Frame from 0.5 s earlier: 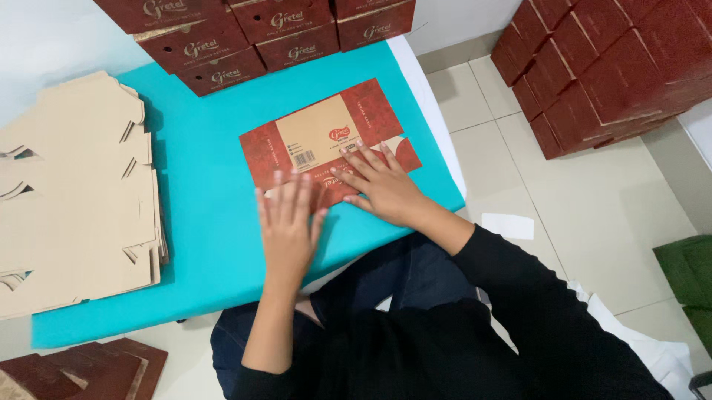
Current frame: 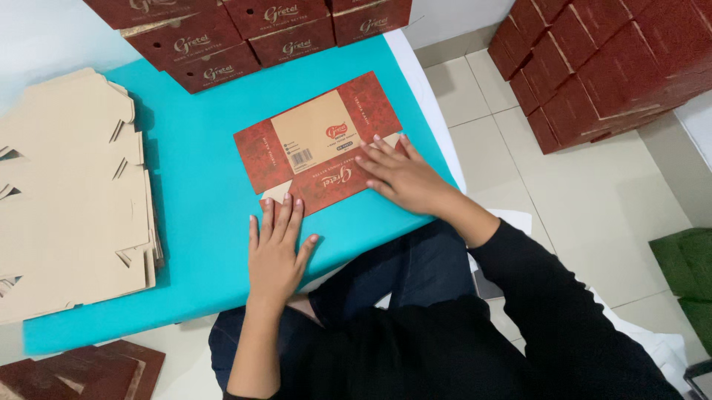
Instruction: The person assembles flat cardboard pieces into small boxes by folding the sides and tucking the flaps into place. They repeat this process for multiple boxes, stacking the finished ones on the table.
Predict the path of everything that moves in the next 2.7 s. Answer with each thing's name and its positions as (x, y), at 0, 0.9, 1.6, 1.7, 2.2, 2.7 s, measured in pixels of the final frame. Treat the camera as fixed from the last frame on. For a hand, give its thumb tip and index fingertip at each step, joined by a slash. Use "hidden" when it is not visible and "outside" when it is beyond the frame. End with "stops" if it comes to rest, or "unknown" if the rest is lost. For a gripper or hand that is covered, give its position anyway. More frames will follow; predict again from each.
red and tan cardboard box blank: (320, 144) (324, 65) (318, 161) (317, 164) (314, 158) (316, 156)
left hand: (318, 236)/(301, 200) (301, 246)/(268, 216) (241, 269)/(255, 245) (244, 267)/(253, 244) (216, 218)/(179, 204) (215, 222)/(210, 220)
right hand: (366, 184)/(358, 163) (443, 110)/(455, 101) (326, 257)/(304, 231) (314, 258)/(291, 241) (268, 234)/(256, 221) (253, 242)/(239, 226)

